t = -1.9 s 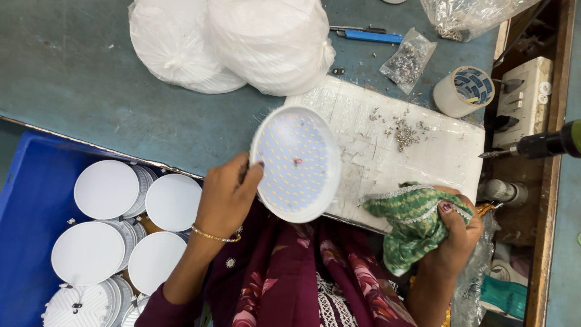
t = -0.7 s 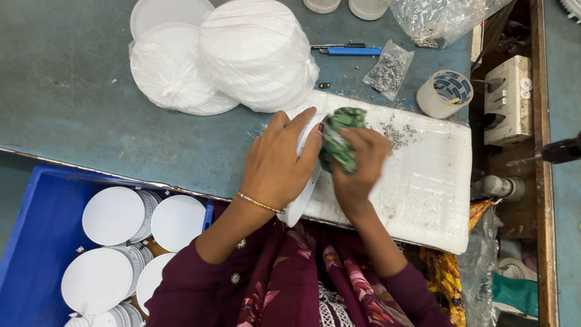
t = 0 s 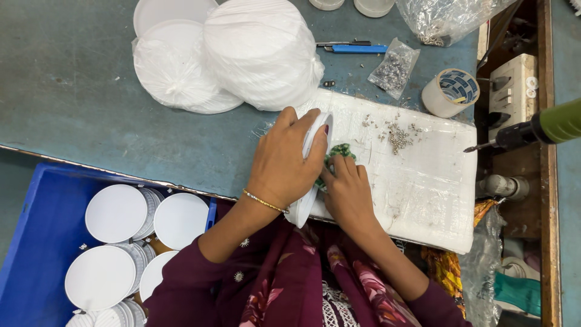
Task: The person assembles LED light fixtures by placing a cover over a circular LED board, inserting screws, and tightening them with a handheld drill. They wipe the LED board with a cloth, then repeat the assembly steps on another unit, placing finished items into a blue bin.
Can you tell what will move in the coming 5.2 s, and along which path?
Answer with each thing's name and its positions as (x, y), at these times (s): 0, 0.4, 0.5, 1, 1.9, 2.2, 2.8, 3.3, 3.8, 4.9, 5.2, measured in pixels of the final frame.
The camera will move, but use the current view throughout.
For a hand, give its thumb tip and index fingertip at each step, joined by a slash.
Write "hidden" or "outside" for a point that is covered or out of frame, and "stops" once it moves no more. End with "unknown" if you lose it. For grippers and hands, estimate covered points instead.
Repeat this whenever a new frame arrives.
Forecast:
round white LED board housing: (313, 163) (311, 169) (311, 169) (304, 180) stops
green patterned cloth: (337, 159) (329, 169) (332, 167) (317, 200) (331, 181) (331, 176) (336, 164) (326, 192) (321, 233) (318, 235) (311, 258)
left hand: (322, 135)/(316, 112) (317, 140)/(312, 117) (317, 141)/(312, 118) (300, 154)/(301, 126) (299, 154)/(299, 125) (303, 154)/(301, 125) (307, 152)/(302, 124) (304, 158)/(300, 128) (304, 166)/(300, 133) (302, 173)/(297, 137) (296, 175)/(293, 141)
right hand: (329, 193)/(321, 170) (320, 199)/(319, 171) (319, 200)/(317, 174) (313, 224)/(308, 205) (330, 212)/(319, 187) (331, 201)/(322, 179) (332, 197)/(323, 171) (326, 209)/(317, 187) (323, 236)/(310, 216) (317, 236)/(306, 218) (309, 254)/(297, 232)

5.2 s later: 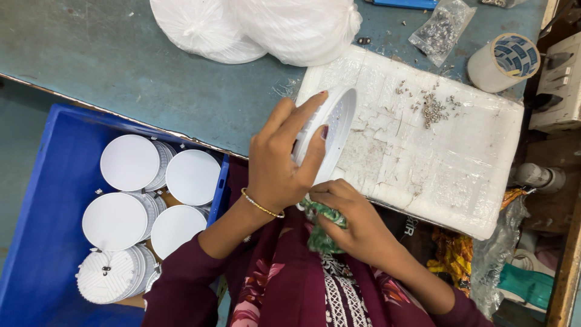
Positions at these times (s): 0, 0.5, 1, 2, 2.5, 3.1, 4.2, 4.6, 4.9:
round white LED board housing: (329, 139) (282, 178) (316, 170) (338, 121) (323, 123) (318, 128) (351, 134) (359, 128) (359, 128)
green patterned cloth: (323, 224) (319, 189) (376, 151) (345, 146) (317, 171) (321, 172) (395, 195) (430, 186) (356, 145)
left hand: (321, 134)/(322, 95) (320, 141)/(321, 102) (338, 127)/(355, 102) (339, 101)/(356, 67) (317, 105)/(321, 76) (312, 104)/(313, 77) (319, 100)/(325, 87) (330, 142)/(335, 113) (356, 181)/(344, 127)
right hand: (321, 219)/(312, 197) (327, 210)/(318, 183) (368, 173)/(362, 146) (337, 170)/(334, 151) (309, 187)/(308, 174) (318, 182)/(318, 164) (421, 177)/(404, 157) (458, 176)/(447, 156) (374, 159)/(375, 129)

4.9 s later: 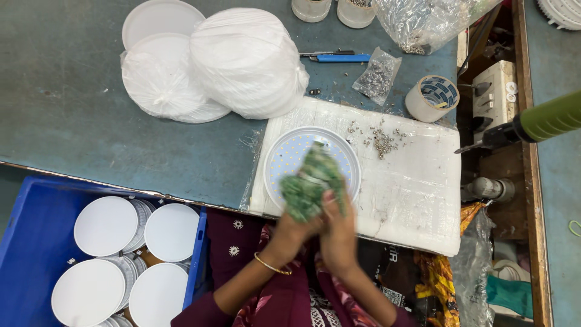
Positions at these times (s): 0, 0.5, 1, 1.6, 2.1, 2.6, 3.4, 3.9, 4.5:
green patterned cloth: (313, 183) (118, 131) (119, 137) stops
round white diffuser cover: (163, 24) (163, 24) hidden hidden hidden hidden (340, 186) (339, 189) (357, 209)
left hand: (320, 216)/(305, 167) (146, 133)/(69, 114) outside/(384, 313) (280, 121)/(266, 102) unknown
right hand: (333, 194)/(332, 167) (335, 213)/(325, 207) (403, 194)/(399, 188) (404, 193)/(399, 187) (396, 193)/(390, 188) (380, 202)/(396, 184) (374, 206)/(380, 188) (367, 212)/(368, 196) (407, 233)/(414, 221)

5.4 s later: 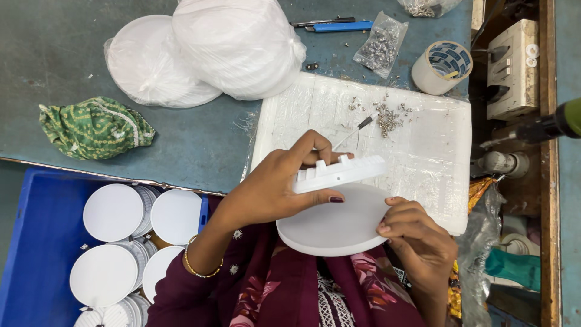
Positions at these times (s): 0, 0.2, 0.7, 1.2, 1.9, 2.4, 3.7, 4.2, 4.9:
round white LED board housing: (338, 174) (339, 178) (339, 182) (340, 185) (341, 182) (340, 196) (335, 200) (338, 205) (340, 204)
round white diffuser cover: (334, 221) (331, 220) (330, 216) (330, 216) (346, 198) (344, 218) hidden hidden hidden
small silver screw: hidden hidden hidden hidden hidden hidden hidden (393, 122) (395, 146)
left hand: (339, 201)/(327, 159) (341, 213)/(327, 164) (339, 217)/(327, 171) (341, 220)/(328, 175) (340, 217)/(340, 166) (331, 228)/(335, 189) (329, 223)/(336, 192) (336, 229)/(345, 200) (341, 227)/(349, 199)
right hand: (384, 234)/(385, 228) (379, 232)/(380, 226) (373, 227)/(374, 220) (372, 226)/(374, 218) (355, 194)/(373, 192) (358, 205)/(391, 199) (401, 126)/(405, 122) (396, 125)/(399, 125) (399, 148)/(398, 139)

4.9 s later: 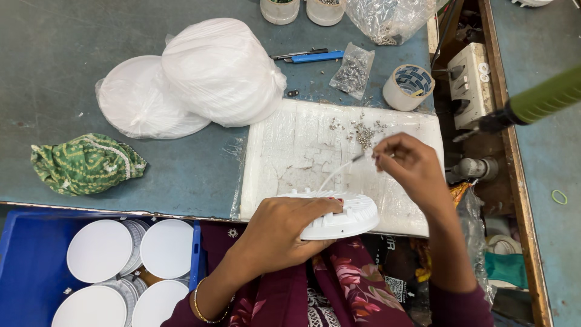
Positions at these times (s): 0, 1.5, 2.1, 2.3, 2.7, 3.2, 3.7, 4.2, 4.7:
round white LED board housing: (330, 215) (331, 213) (335, 213) (337, 213) (338, 215) (338, 216) (341, 216) (333, 212) (314, 179)
green electric screwdriver: (539, 100) (539, 100) (540, 110) (527, 158) (519, 241) (487, 246) (427, 282) (535, 209) outside
small silver screw: (375, 159) (369, 223) (365, 225) (367, 223) (369, 222) (370, 222) (368, 221) hidden hidden
left hand: (332, 237)/(337, 211) (353, 229)/(352, 208) (353, 228)/(354, 209) (354, 227)/(355, 207) (355, 228)/(358, 208) (354, 228)/(357, 207) (356, 226)/(356, 205) (346, 225)/(345, 202) (276, 167)/(278, 150)
right hand: (379, 160)/(378, 152) (378, 224)/(376, 220) (579, 70)/(560, 70) outside/(568, 132) outside outside (561, 227)/(550, 242) outside (376, 183)/(399, 150)

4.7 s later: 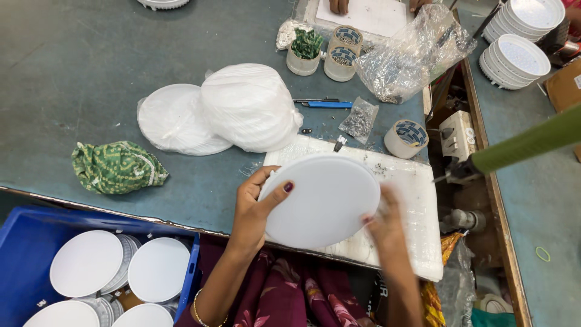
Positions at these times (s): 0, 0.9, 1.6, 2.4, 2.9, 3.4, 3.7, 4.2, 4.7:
round white LED board housing: (320, 204) (331, 241) (312, 233) (324, 232) (325, 231) (324, 229) (324, 226) stops
round white diffuser cover: (320, 201) (332, 253) (314, 253) (323, 245) (327, 242) (326, 240) (327, 237) stops
green electric screwdriver: (525, 145) (525, 145) (525, 145) (525, 145) (525, 145) (525, 145) (502, 134) (451, 234) (413, 221)
small silver screw: hidden hidden (376, 183) (341, 239) (344, 235) (342, 235) (338, 234) (342, 229) (345, 231)
left hand: (290, 187)/(292, 173) (322, 254)/(347, 209) (309, 257)/(311, 225) (333, 250)/(328, 222) (335, 248)/(331, 219) (332, 245)/(328, 221) (333, 244)/(325, 220) (338, 239)/(327, 216) (338, 240)/(330, 213)
right hand: (373, 215)/(395, 189) (345, 261)/(336, 229) (380, 188)/(381, 181) (346, 241)/(340, 236) (350, 241)/(348, 235) (395, 201)/(406, 192) (485, 117)/(521, 113) (506, 218)/(503, 208) (434, 204)/(451, 188)

